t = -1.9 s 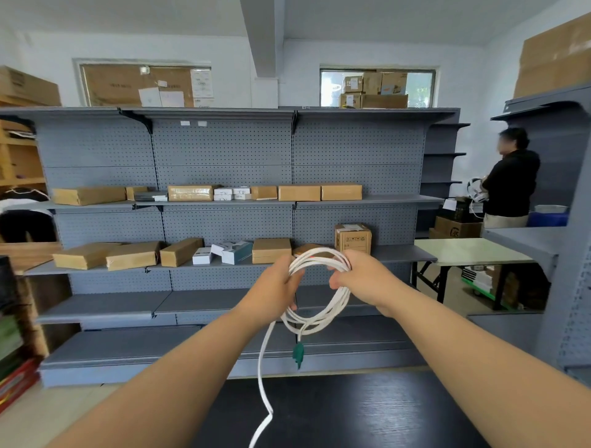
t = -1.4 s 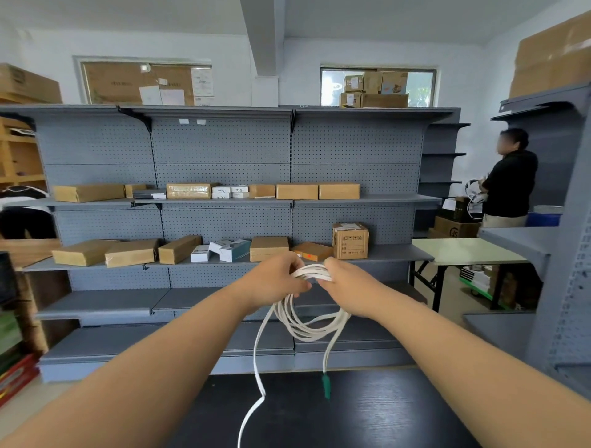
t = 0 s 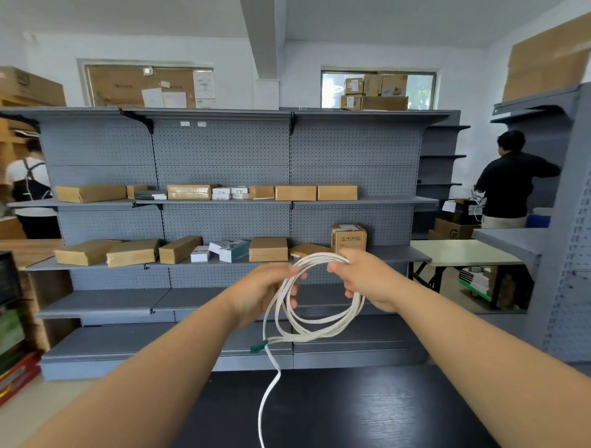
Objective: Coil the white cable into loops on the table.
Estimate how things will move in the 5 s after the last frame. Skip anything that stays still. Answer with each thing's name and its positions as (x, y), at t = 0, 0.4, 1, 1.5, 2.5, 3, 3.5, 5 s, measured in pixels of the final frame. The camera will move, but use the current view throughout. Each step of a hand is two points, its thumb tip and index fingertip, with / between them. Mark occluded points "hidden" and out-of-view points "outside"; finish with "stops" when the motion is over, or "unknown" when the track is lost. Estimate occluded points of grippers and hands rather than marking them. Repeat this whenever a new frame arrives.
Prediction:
white cable with green plug: (319, 297) (311, 283) (298, 281) (310, 290) (325, 298) (313, 296) (304, 295) (329, 303)
left hand: (301, 269)/(309, 279) (258, 294)/(290, 274) (263, 246)/(282, 250) (285, 242)/(307, 268) (324, 255)/(321, 266) (309, 258)/(316, 259) (296, 255)/(306, 250) (312, 260)/(319, 251)
right hand: (328, 261)/(329, 271) (333, 253)/(326, 255) (321, 254)/(314, 258) (320, 259)/(320, 261) (333, 266)/(318, 259) (322, 259)/(313, 254) (308, 258)/(301, 261) (331, 264)/(318, 254)

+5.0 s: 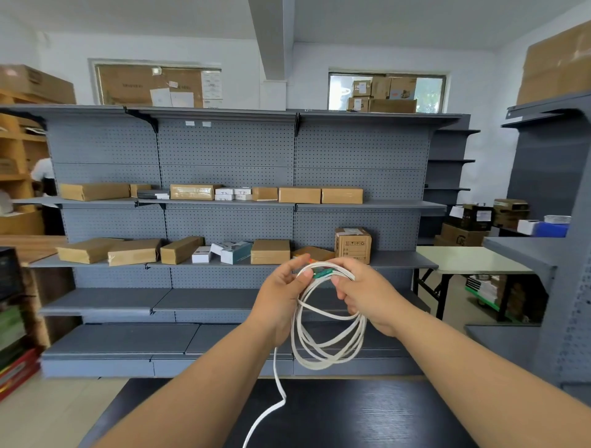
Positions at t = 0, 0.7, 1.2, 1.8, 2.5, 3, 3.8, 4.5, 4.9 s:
white cable with green plug: (328, 316) (309, 307) (297, 308) (317, 306) (330, 311) (301, 318) (294, 299) (310, 304) (320, 307)
left hand: (311, 269)/(318, 260) (302, 270)/(307, 254) (301, 275)/(300, 260) (300, 269)/(299, 276) (313, 283)/(309, 285) (287, 279)/(298, 275) (282, 267)/(283, 270) (304, 283)/(304, 281) (305, 282)/(303, 280)
right hand: (331, 274)/(318, 262) (322, 271)/(319, 252) (312, 274)/(317, 275) (325, 280)/(331, 259) (345, 278)/(349, 286) (314, 292)/(317, 272) (317, 272)/(320, 272) (334, 271)/(334, 273) (344, 278)/(340, 276)

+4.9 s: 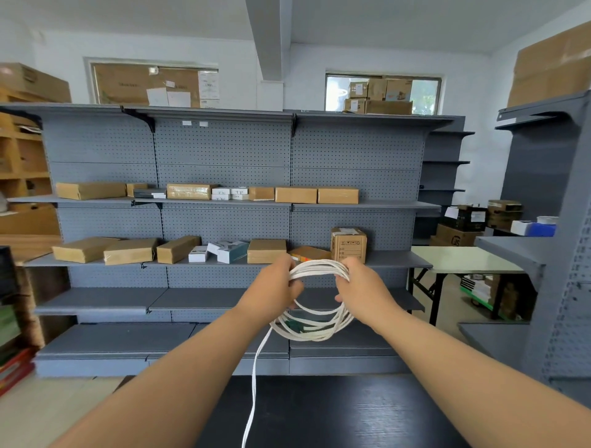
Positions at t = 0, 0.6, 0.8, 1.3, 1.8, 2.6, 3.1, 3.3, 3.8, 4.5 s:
white cable with green plug: (314, 301) (304, 302) (303, 293) (287, 293) (289, 301) (304, 290) (301, 302) (300, 305) (307, 298) (296, 304)
left hand: (299, 277)/(297, 276) (295, 281)/(290, 272) (294, 284)/(283, 278) (259, 259)/(270, 256) (288, 259)/(291, 252) (294, 261)/(292, 258) (297, 270)/(302, 258) (298, 273)/(298, 266) (292, 275)/(295, 269) (292, 265)/(294, 256)
right hand: (337, 273)/(333, 272) (332, 270)/(325, 267) (331, 267)/(331, 267) (309, 264)/(310, 245) (294, 268)/(301, 259) (328, 265)/(325, 258) (309, 269)/(310, 242) (316, 271)/(309, 237) (324, 262)/(328, 267) (306, 272)/(307, 262)

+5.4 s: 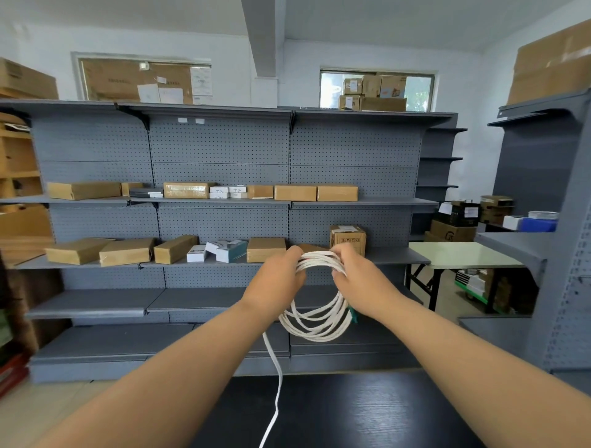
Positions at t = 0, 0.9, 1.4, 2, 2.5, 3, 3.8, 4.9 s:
white cable with green plug: (316, 297) (317, 285) (309, 294) (318, 293) (318, 287) (318, 291) (315, 301) (319, 302)
left hand: (303, 264)/(300, 262) (293, 267)/(290, 266) (300, 260)/(302, 251) (308, 262)/(304, 261) (306, 253)/(304, 255) (307, 270)/(306, 259) (306, 269)/(307, 256) (314, 268)/(315, 270)
right hand: (331, 267)/(327, 255) (342, 264)/(344, 263) (322, 268)/(323, 256) (324, 259)/(326, 269) (329, 263)/(329, 250) (330, 257)/(337, 261) (330, 265)/(329, 262) (332, 265)/(337, 269)

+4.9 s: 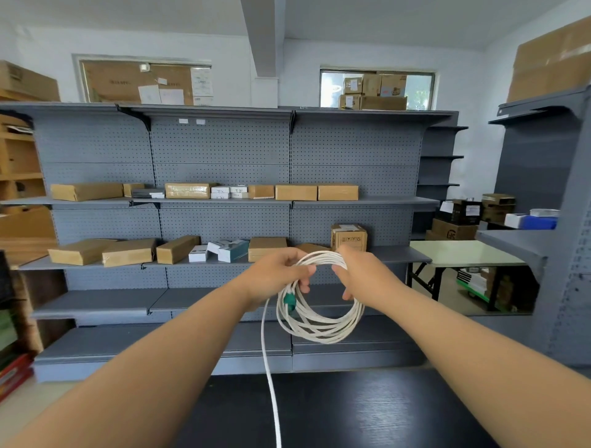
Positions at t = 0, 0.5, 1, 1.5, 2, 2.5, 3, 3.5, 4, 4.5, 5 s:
white cable with green plug: (319, 298) (319, 300) (319, 293) (318, 293) (314, 304) (317, 300) (311, 296) (313, 302) (315, 289) (313, 290) (318, 280)
left hand: (315, 266)/(315, 268) (309, 261)/(322, 259) (320, 258)/(317, 250) (311, 244)/(313, 259) (321, 254)/(308, 267) (313, 277)/(310, 262) (311, 259)/(305, 258) (312, 272)/(311, 262) (299, 256)/(296, 258) (310, 258)/(305, 250) (298, 259)/(295, 256)
right hand: (332, 263)/(337, 267) (330, 264)/(336, 270) (332, 260)/(337, 266) (328, 263)/(331, 243) (332, 284)/(325, 240) (331, 264)/(332, 261) (337, 271)/(333, 256) (323, 264)/(327, 266) (333, 260)/(334, 259) (323, 262)/(327, 261) (339, 256)/(337, 257)

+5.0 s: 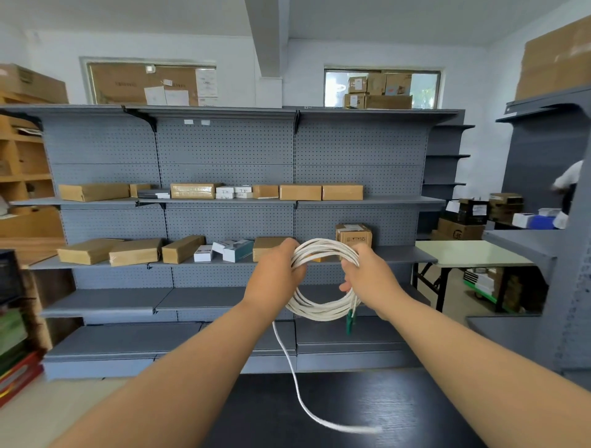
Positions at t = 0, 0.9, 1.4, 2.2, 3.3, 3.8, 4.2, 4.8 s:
white cable with green plug: (322, 280) (318, 278) (320, 299) (320, 296) (328, 302) (334, 294) (329, 294) (318, 303)
left hand: (303, 260)/(300, 256) (298, 259)/(294, 260) (314, 264)/(313, 255) (309, 263)/(305, 256) (319, 270)/(316, 265) (318, 254)/(319, 248) (318, 270)/(314, 272) (304, 268)/(301, 272)
right hand: (344, 256)/(342, 258) (344, 256)/(343, 257) (329, 267)/(324, 258) (333, 270)/(330, 261) (347, 269)/(337, 257) (360, 262)/(357, 263) (344, 261)/(338, 255) (343, 272)/(312, 240)

